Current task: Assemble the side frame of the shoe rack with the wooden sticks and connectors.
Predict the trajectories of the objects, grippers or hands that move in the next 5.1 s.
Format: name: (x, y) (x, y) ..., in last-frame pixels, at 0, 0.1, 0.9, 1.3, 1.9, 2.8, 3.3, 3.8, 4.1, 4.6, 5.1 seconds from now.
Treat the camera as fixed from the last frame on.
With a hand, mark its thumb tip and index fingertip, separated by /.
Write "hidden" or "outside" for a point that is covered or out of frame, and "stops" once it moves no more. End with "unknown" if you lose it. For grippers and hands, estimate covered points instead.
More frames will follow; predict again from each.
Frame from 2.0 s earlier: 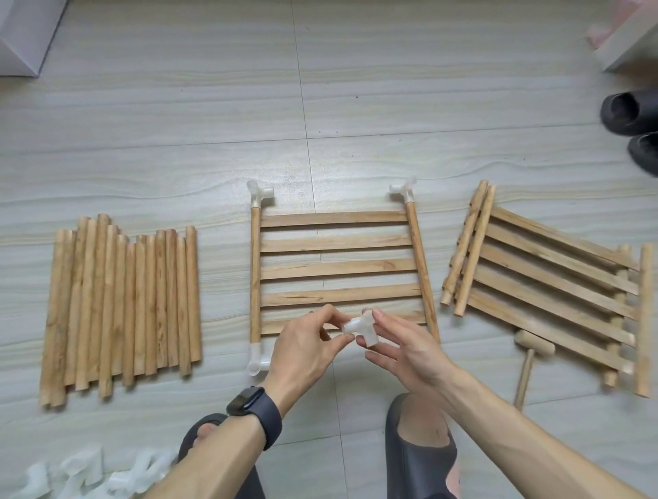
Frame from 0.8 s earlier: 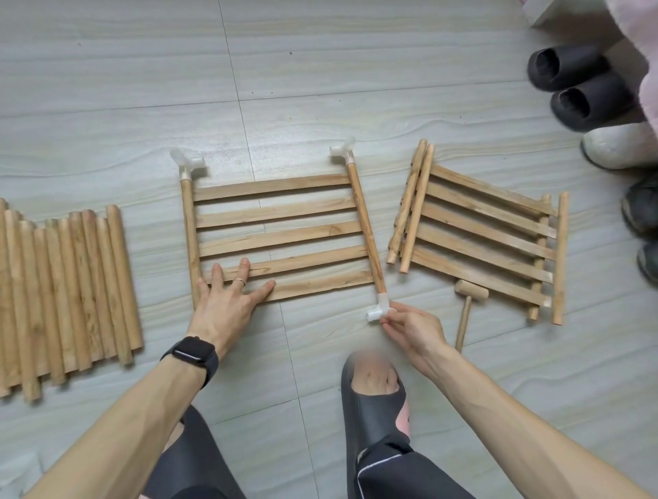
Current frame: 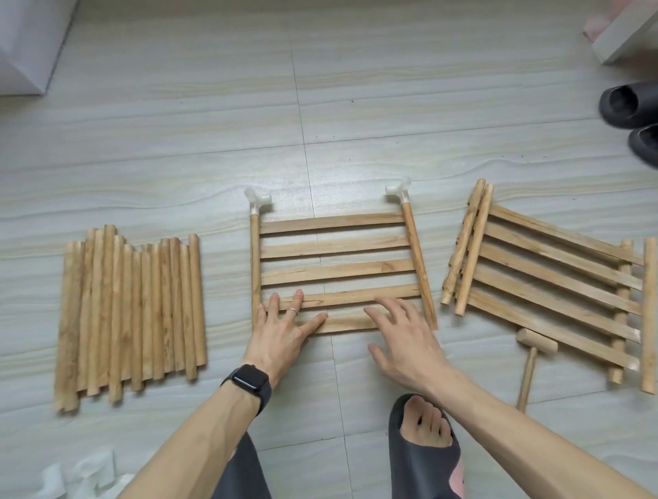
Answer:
slatted wooden shelf panel: (337, 272) (337, 272) (337, 272) (337, 272) (337, 272) (337, 272) (315, 239) (312, 237) (312, 236) (318, 241) (315, 237)
white plastic corner connector: (431, 349) (431, 349) (431, 349) (431, 349) (431, 349) (431, 349) (431, 349) (409, 300) (408, 301) (412, 322) (445, 300)
round wooden stick: (65, 324) (65, 324) (65, 324) (47, 323) (372, 344) (362, 360) (331, 315) (348, 308) (348, 305) (347, 313) (350, 312)
left hand: (305, 327)/(326, 302) (304, 330)/(324, 305) (77, 363)/(49, 354) (49, 363)/(49, 362) (263, 361)/(236, 354) (253, 371)/(244, 362) (245, 320)/(234, 314) (302, 326)/(291, 325) (301, 323)/(292, 322) (301, 328)/(290, 326) (307, 327)/(295, 324)
right hand: (371, 341)/(367, 304) (356, 341)/(347, 307) (283, 340)/(280, 303) (278, 349)/(280, 302) (379, 333)/(373, 349) (358, 351)/(352, 366) (338, 308)/(333, 320) (417, 283)/(411, 294) (407, 286)/(401, 287) (411, 310)/(406, 310) (437, 285)/(440, 291)

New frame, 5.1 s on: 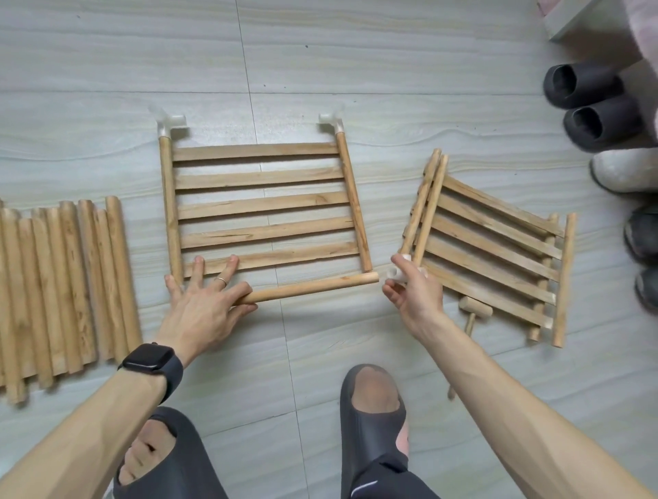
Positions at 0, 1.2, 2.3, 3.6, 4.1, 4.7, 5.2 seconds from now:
slatted wooden shelf panel: (263, 205) (263, 203) (271, 210) (267, 177) (276, 187) (286, 172) (295, 187)
white plastic corner connector: (399, 273) (374, 282) (376, 301) (372, 279) (373, 289) (390, 261) (392, 272)
round wooden stick: (303, 288) (296, 292) (294, 306) (277, 283) (285, 288) (291, 271) (302, 276)
left hand: (256, 306)/(242, 301) (266, 305)/(254, 285) (257, 298)/(247, 280) (227, 239)/(231, 238) (242, 251)/(241, 251) (183, 224)/(194, 222) (186, 262)/(196, 264)
right hand: (392, 257)/(394, 263) (377, 268)/(360, 273) (373, 279)/(360, 275) (373, 246)/(356, 241) (381, 240)/(357, 252) (395, 209)/(364, 228) (390, 244)/(380, 243)

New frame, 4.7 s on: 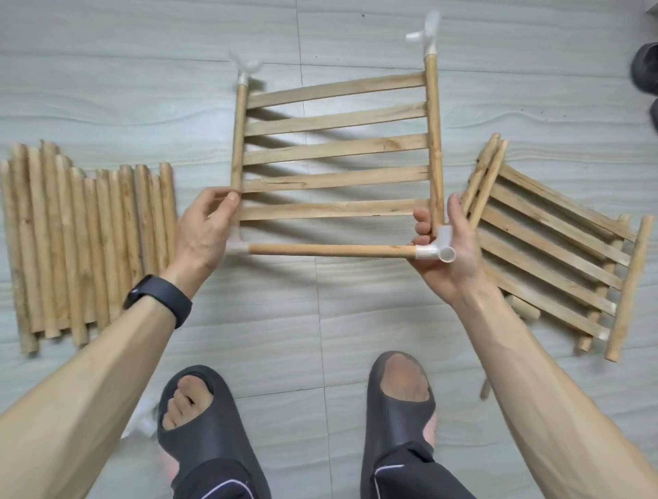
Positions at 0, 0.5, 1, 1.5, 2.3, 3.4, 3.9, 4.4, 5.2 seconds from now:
slatted wooden shelf panel: (335, 148) (339, 165) (330, 173) (322, 160) (317, 159) (319, 154) (322, 167) (328, 182) (318, 189)
white plastic corner connector: (439, 248) (437, 261) (424, 271) (418, 267) (420, 252) (420, 259) (420, 275) (416, 295) (407, 298)
round wooden stick: (332, 250) (341, 257) (327, 262) (316, 259) (316, 254) (311, 256) (313, 265) (317, 281) (313, 290)
left hand: (232, 193)/(242, 193) (231, 232)/(239, 235) (233, 231)/(245, 235) (221, 196)/(238, 220) (222, 207)/(238, 222) (217, 206)/(235, 227) (221, 209)/(229, 230) (230, 220)/(235, 242) (218, 237)/(230, 257)
right hand: (448, 194)/(411, 212) (434, 232)/(423, 231) (417, 241)/(399, 247) (420, 233)/(402, 234) (426, 227)/(396, 229) (421, 229)/(409, 233) (419, 229)/(416, 250) (396, 255)/(404, 258) (396, 251)/(396, 264)

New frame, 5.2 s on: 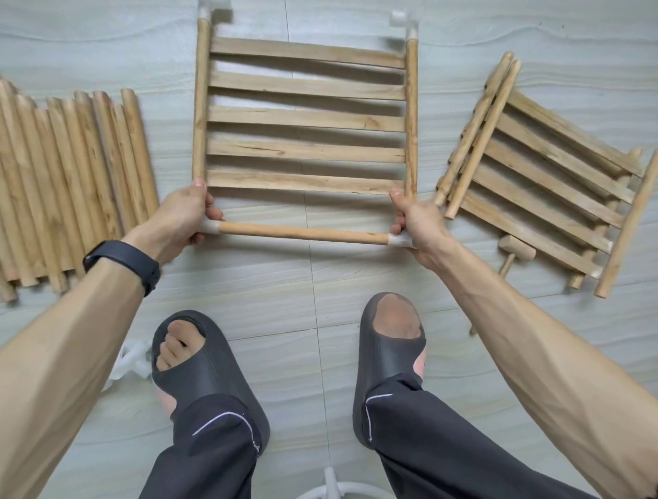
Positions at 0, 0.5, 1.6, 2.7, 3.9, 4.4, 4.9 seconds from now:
slatted wooden shelf panel: (305, 119) (306, 115) (273, 52) (299, 70) (313, 106) (319, 115) (327, 78)
white plastic corner connector: (402, 240) (404, 238) (324, 218) (383, 218) hidden hidden hidden
round wooden stick: (304, 234) (300, 231) (203, 170) (272, 187) (323, 220) (330, 219) (390, 186)
left hand: (197, 176)/(213, 200) (197, 174)/(210, 198) (334, 204)/(322, 200) (272, 212)/(277, 128) (223, 217)/(237, 165) (232, 214)/(242, 181) (274, 161)/(271, 144)
right hand: (391, 190)/(391, 205) (391, 194)/(398, 205) (335, 159)/(299, 183) (382, 173)/(376, 200) (418, 220)/(399, 178) (422, 218)/(405, 184) (483, 118)/(446, 93)

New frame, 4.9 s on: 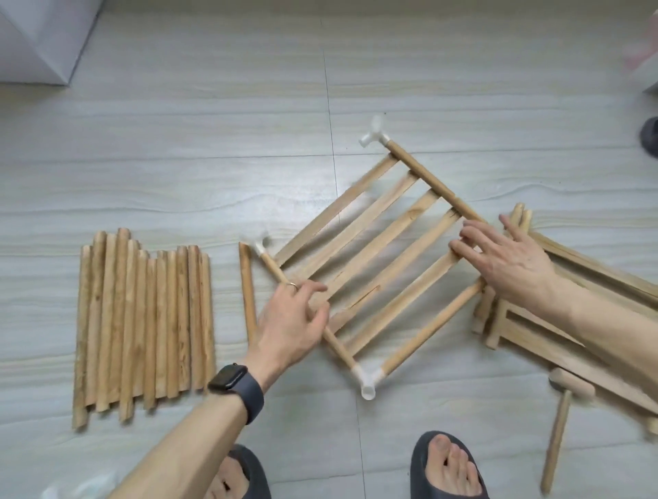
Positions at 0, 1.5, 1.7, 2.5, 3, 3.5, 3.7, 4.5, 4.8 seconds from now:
slatted wooden shelf panel: (375, 247) (357, 258) (347, 261) (347, 261) (347, 261) (347, 261) (347, 261) (361, 263) (364, 266)
round wooden stick: (432, 327) (356, 183) stops
round wooden stick: (82, 335) (82, 335) (82, 335) (332, 296) (432, 371) (403, 353) (409, 341) (375, 355) (367, 358)
white plastic corner connector: (260, 245) (260, 245) (260, 245) (260, 245) (260, 245) (260, 245) (260, 245) (260, 245) (447, 351)
left hand: (328, 303)/(325, 286) (213, 316)/(207, 289) (92, 329)/(60, 312) (262, 343)/(265, 318) (276, 339)/(266, 335) (270, 341)/(270, 338) (274, 342)/(276, 341) (270, 336)/(263, 325) (337, 366)/(333, 337)
right hand: (506, 262)/(469, 242) (391, 280)/(407, 259) (329, 345)/(336, 293) (314, 312)/(324, 303) (371, 353)/(384, 362) (328, 356)/(345, 353) (318, 352)/(342, 355) (318, 349)/(323, 351) (445, 316)/(457, 316)

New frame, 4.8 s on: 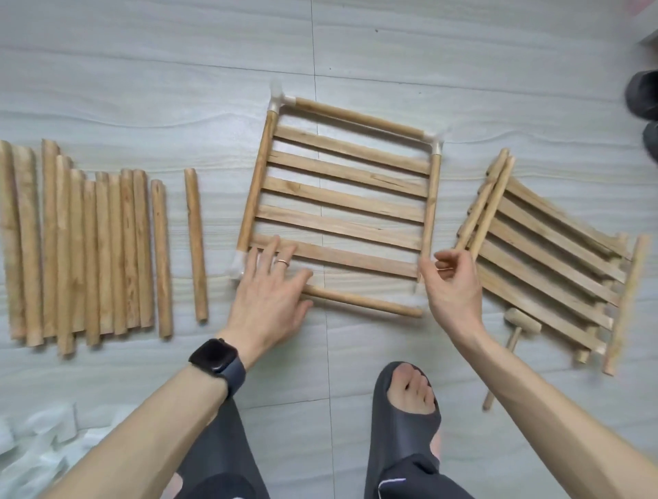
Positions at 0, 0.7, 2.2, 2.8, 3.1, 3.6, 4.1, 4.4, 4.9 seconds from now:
slatted wooden shelf panel: (344, 200) (348, 191) (361, 160) (371, 170) (367, 169) (317, 169) (304, 162) stops
round wooden stick: (339, 296) (342, 285) (339, 246) (366, 253) (357, 250) (309, 258) (324, 254) (316, 257) (297, 260)
white plastic corner connector: (422, 287) (425, 287) (437, 268) (444, 265) (435, 281) (394, 282) (428, 255) (411, 247) (393, 263)
left hand: (310, 302)/(307, 275) (332, 286)/(314, 280) (326, 247)/(309, 234) (352, 257)/(329, 247) (343, 255)/(319, 241) (299, 265)/(272, 254) (313, 263)/(290, 256) (312, 262)/(292, 261) (311, 235)/(303, 212)
right hand: (422, 255)/(433, 257) (413, 292)/(416, 288) (421, 263)/(417, 268) (429, 263)/(431, 272) (425, 275)/(422, 271) (388, 272)/(386, 279) (424, 244)/(416, 252) (397, 245)/(397, 250) (394, 249)/(382, 254)

